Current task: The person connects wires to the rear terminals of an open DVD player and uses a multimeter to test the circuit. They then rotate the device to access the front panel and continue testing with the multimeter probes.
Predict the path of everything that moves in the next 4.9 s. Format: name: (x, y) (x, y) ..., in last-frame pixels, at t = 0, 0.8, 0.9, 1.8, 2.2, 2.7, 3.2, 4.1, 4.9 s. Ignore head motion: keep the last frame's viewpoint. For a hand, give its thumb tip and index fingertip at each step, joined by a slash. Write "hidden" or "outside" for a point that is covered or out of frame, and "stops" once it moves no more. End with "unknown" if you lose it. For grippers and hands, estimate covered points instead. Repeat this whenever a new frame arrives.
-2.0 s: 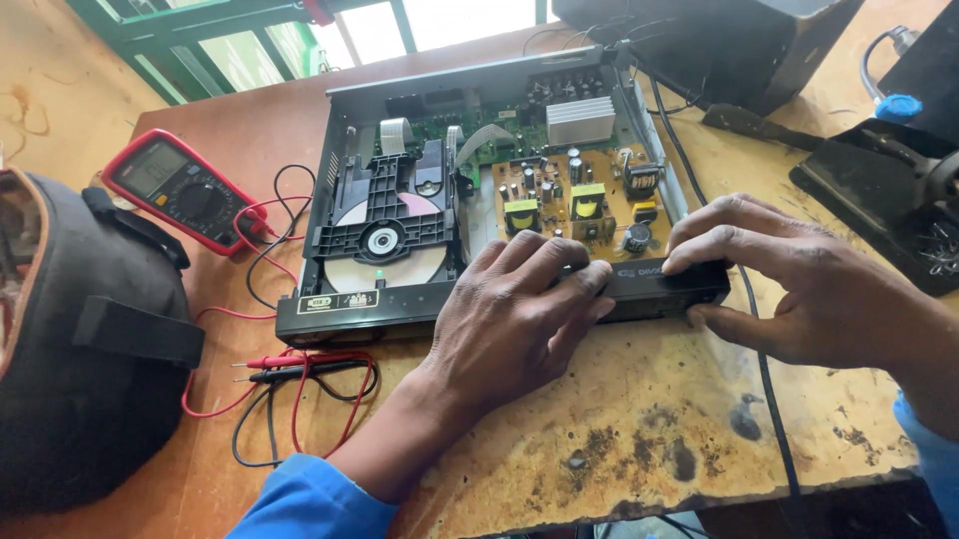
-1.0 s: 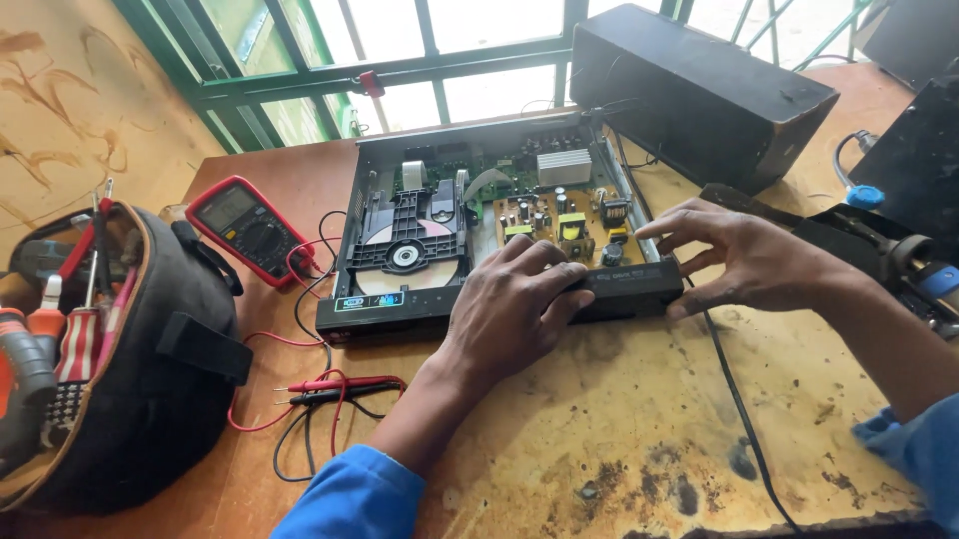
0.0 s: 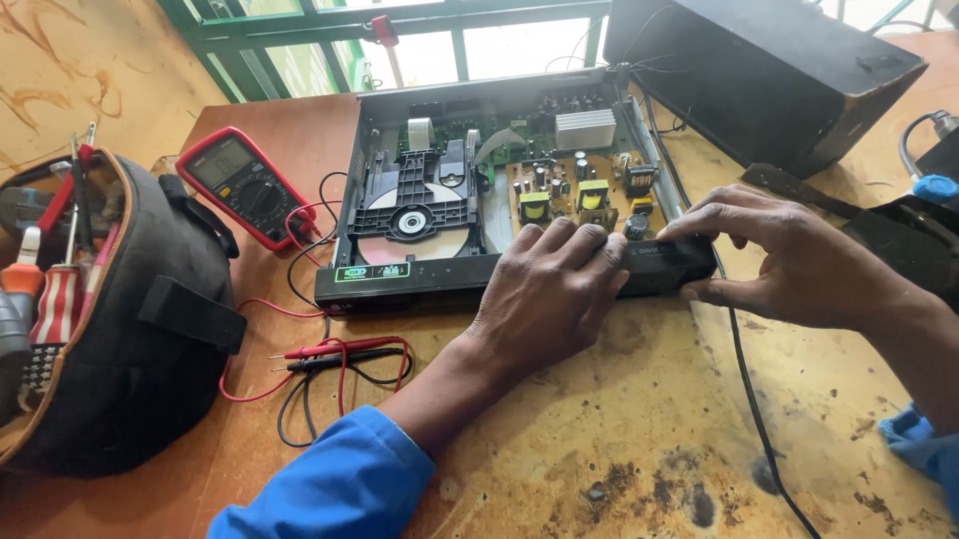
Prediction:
left hand: (623, 274)/(619, 241) (616, 272)/(611, 243) (615, 273)/(611, 242) (615, 273)/(611, 244) (616, 272)/(610, 244) (616, 272)/(610, 245) (616, 272)/(611, 244) (619, 297)/(612, 242) (638, 306)/(616, 240)

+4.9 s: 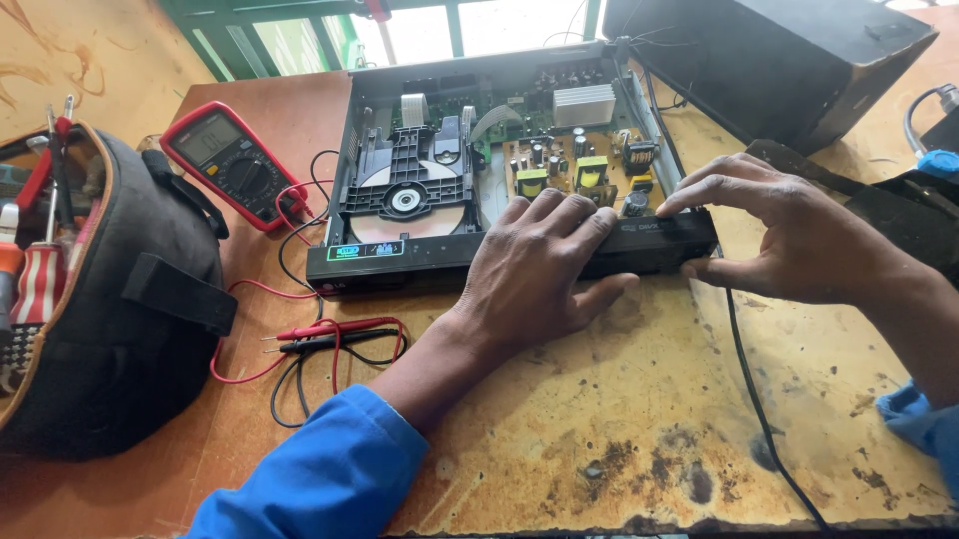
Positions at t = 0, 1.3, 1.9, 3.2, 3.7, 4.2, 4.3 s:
red multimeter probe: (307, 332) hidden hidden (567, 268) (567, 279) (574, 282) (576, 286)
black multimeter probe: (312, 346) hidden hidden (594, 237) (591, 244) (592, 250) (595, 251)
left hand: (638, 280)/(616, 214) (640, 272)/(612, 213) (370, 342)/(375, 330) (590, 191)/(599, 195) (585, 213)/(600, 215) (591, 219)/(606, 224) (591, 221)/(604, 223)

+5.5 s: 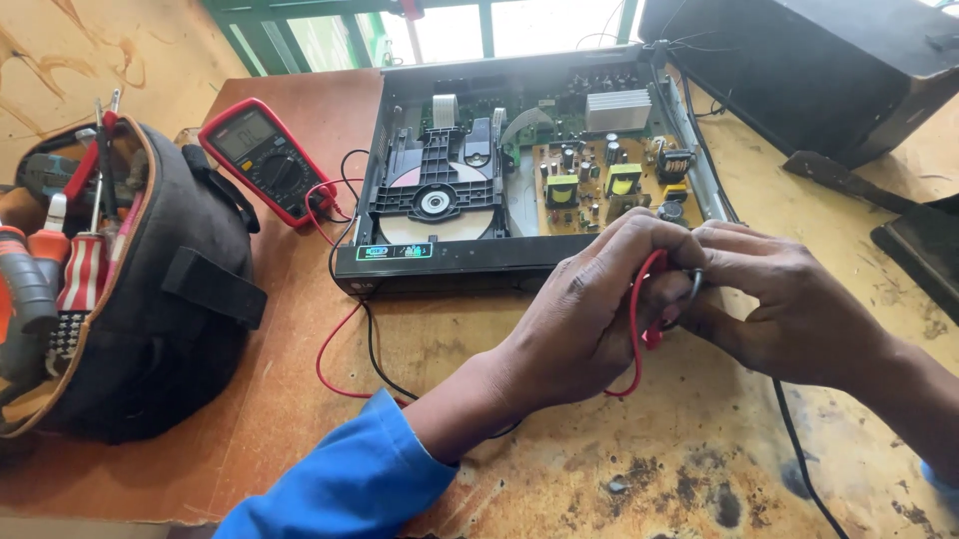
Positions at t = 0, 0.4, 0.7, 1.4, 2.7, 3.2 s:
red multimeter probe: (655, 329) (588, 176) (505, 120) (542, 164) hidden hidden
black multimeter probe: (685, 299) (916, 159) (933, 188) (630, 217) (566, 143) (558, 150)
left hand: (673, 271)/(692, 263) (564, 145)/(569, 136) (401, 50)/(403, 24) (525, 111)/(509, 67) (540, 197)/(547, 175) (533, 200)/(542, 186)
right hand: (669, 313)/(669, 300) (861, 175)/(831, 196) (954, 127)/(882, 174) (582, 200)/(571, 213) (541, 166)/(549, 169) (546, 165)/(557, 182)

